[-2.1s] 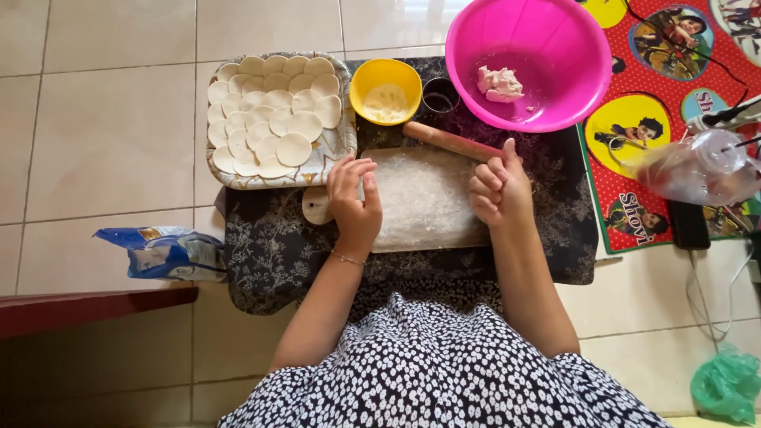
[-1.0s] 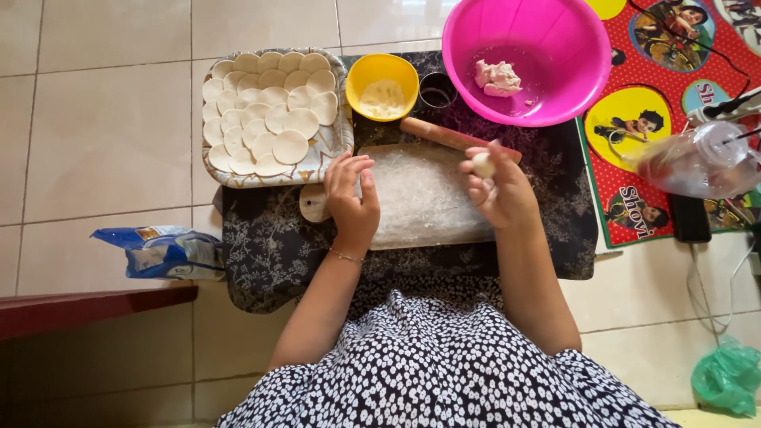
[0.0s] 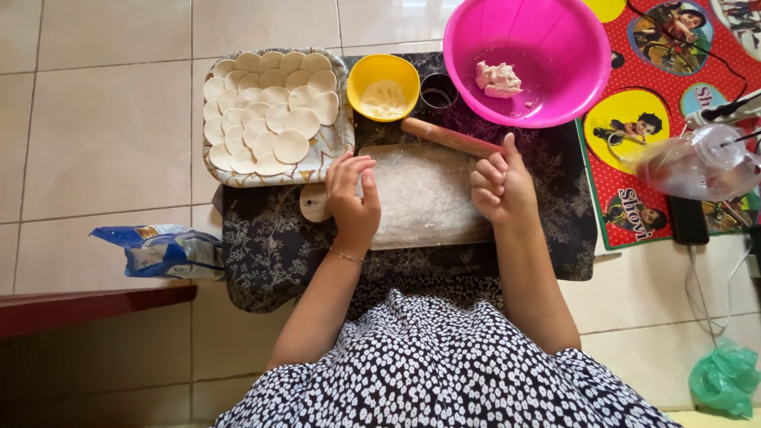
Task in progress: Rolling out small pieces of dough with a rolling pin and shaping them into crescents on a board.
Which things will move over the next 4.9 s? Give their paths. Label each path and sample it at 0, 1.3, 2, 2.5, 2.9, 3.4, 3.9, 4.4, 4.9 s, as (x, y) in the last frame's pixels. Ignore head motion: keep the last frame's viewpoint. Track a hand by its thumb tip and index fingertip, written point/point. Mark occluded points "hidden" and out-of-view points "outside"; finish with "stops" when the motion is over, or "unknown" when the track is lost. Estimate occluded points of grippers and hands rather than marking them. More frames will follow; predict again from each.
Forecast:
small piece of dough: hidden (488, 176) (476, 171) (463, 170) (478, 168) (496, 164) (484, 168) (490, 171) (497, 168)
right hand: (516, 136)/(508, 171) (506, 137)/(496, 165) (495, 142)/(469, 154) (474, 157)/(451, 151) (509, 140)/(500, 175) (524, 131)/(487, 149) (507, 136)/(485, 154) (512, 141)/(486, 154) (529, 135)/(515, 175)

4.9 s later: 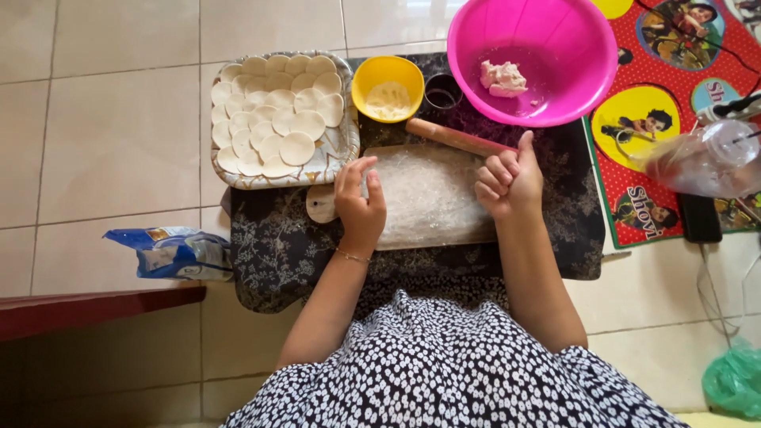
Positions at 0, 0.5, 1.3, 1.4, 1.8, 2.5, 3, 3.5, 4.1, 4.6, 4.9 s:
small piece of dough: (502, 167) (510, 165) (503, 164) (502, 164) (498, 164) (493, 163) (491, 174) (486, 183) (444, 178) (427, 187) (435, 182)
left hand: (372, 172)/(378, 160) (372, 173)/(378, 159) (372, 172)/(377, 159) (372, 171)/(379, 159) (373, 172)/(378, 159) (372, 171)/(378, 160) (372, 172)/(378, 161) (370, 178)/(376, 167) (399, 181)/(406, 172) (426, 191)/(422, 178) (433, 190)/(429, 175)
right hand: (535, 134)/(520, 174) (519, 134)/(513, 153) (517, 138)/(509, 171) (518, 137)/(513, 173) (509, 142)/(483, 148) (511, 142)/(478, 151) (504, 138)/(500, 166) (500, 146)/(481, 171) (453, 172)/(437, 164) (436, 192)/(431, 179) (438, 187)/(435, 179)

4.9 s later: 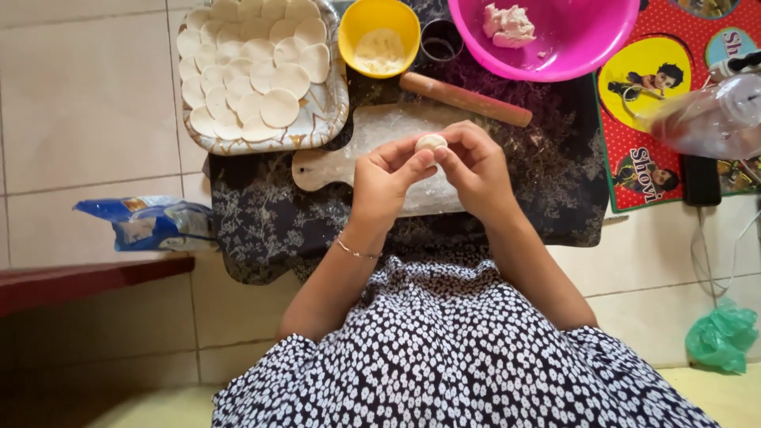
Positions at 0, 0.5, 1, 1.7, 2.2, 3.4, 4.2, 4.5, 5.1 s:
small piece of dough: (432, 144) (433, 118) (417, 110) (423, 100) (420, 105) (431, 101) (419, 98) (418, 91) (410, 93)
left hand: (429, 153)/(425, 136) (429, 119)/(419, 90) (413, 121)/(412, 106) (419, 110)/(410, 91) (418, 117)/(400, 95) (431, 125)/(413, 93) (413, 107)/(411, 103) (418, 109)/(408, 85) (399, 98)/(400, 90)
right hand: (434, 149)/(432, 140) (441, 112)/(442, 132) (416, 115)/(419, 117) (421, 104)/(425, 94) (416, 103)/(414, 106) (403, 101)/(411, 102) (417, 121)/(411, 108) (413, 117)/(419, 117) (413, 104)/(421, 77)

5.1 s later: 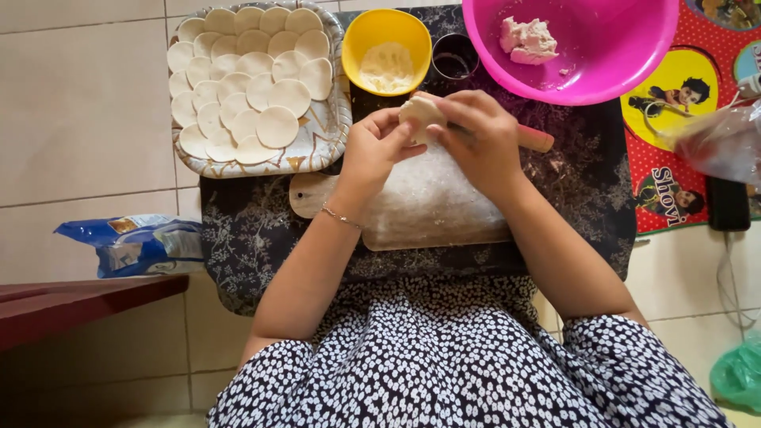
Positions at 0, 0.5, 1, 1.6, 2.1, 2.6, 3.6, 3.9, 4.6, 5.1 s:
small piece of dough: (421, 118) (408, 119) (417, 136) (424, 140) (419, 144) (422, 138) (417, 138) (417, 145) (423, 128) (427, 137)
left hand: (409, 121)/(411, 112) (404, 113)/(413, 101) (418, 127)/(428, 117) (405, 119)/(430, 116) (400, 114)/(418, 114) (408, 119)/(422, 125) (420, 132)/(426, 109) (414, 137)/(420, 119) (390, 102)/(417, 111) (425, 136)/(427, 127)
right hand: (425, 130)/(433, 103) (415, 144)/(405, 111) (422, 158)/(416, 99) (426, 143)/(428, 122) (426, 144)/(420, 109) (422, 139)/(426, 120) (434, 147)/(419, 126) (440, 122)/(437, 95) (437, 123)/(435, 118) (428, 136)/(430, 127)

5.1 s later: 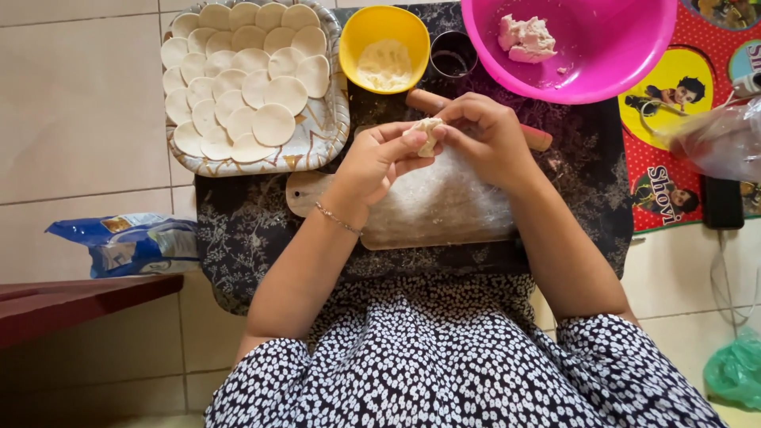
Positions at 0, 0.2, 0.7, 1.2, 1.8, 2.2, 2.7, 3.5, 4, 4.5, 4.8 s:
small piece of dough: (427, 136) (419, 130) (430, 130) (422, 136) (425, 127) (418, 131) (422, 135) (427, 137) (430, 127) (485, 129) (481, 125)
left hand: (425, 135)/(426, 125) (423, 132)/(419, 115) (414, 117)/(423, 115) (410, 122)/(418, 117) (405, 115)/(419, 110) (405, 114)/(419, 117) (409, 124)/(420, 120) (412, 119)/(428, 116) (414, 126)/(414, 117) (385, 111)/(423, 128) (375, 107)/(402, 111)
right hand: (428, 134)/(430, 125) (427, 136)/(428, 124) (427, 134)/(434, 120) (429, 128)/(428, 119) (420, 131)/(419, 101) (420, 127)/(414, 110) (443, 127)/(427, 84) (425, 140)/(419, 131) (427, 136)/(430, 84) (507, 78)/(475, 121) (504, 72)/(499, 134)

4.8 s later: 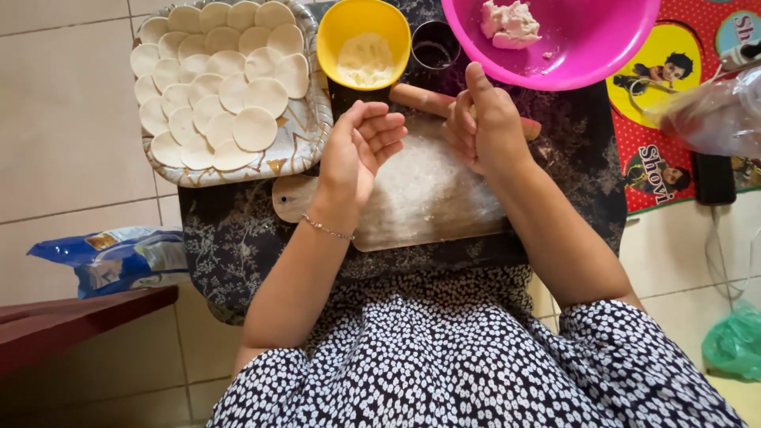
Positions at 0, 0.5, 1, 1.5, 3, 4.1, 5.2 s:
small piece of dough: (462, 118) (455, 112) (471, 114) (445, 121) (476, 95) (467, 107) (364, 138)
left hand: (355, 106)/(383, 108) (353, 107)/(381, 108) (348, 105)/(379, 107) (351, 104)/(378, 110) (351, 107)/(376, 107) (350, 104)/(377, 103) (345, 92)/(374, 100)
right hand: (482, 63)/(481, 127) (462, 77)/(429, 104) (477, 67)/(463, 105) (452, 85)/(430, 95) (487, 62)/(456, 80) (485, 57)/(455, 77) (507, 60)/(440, 82)

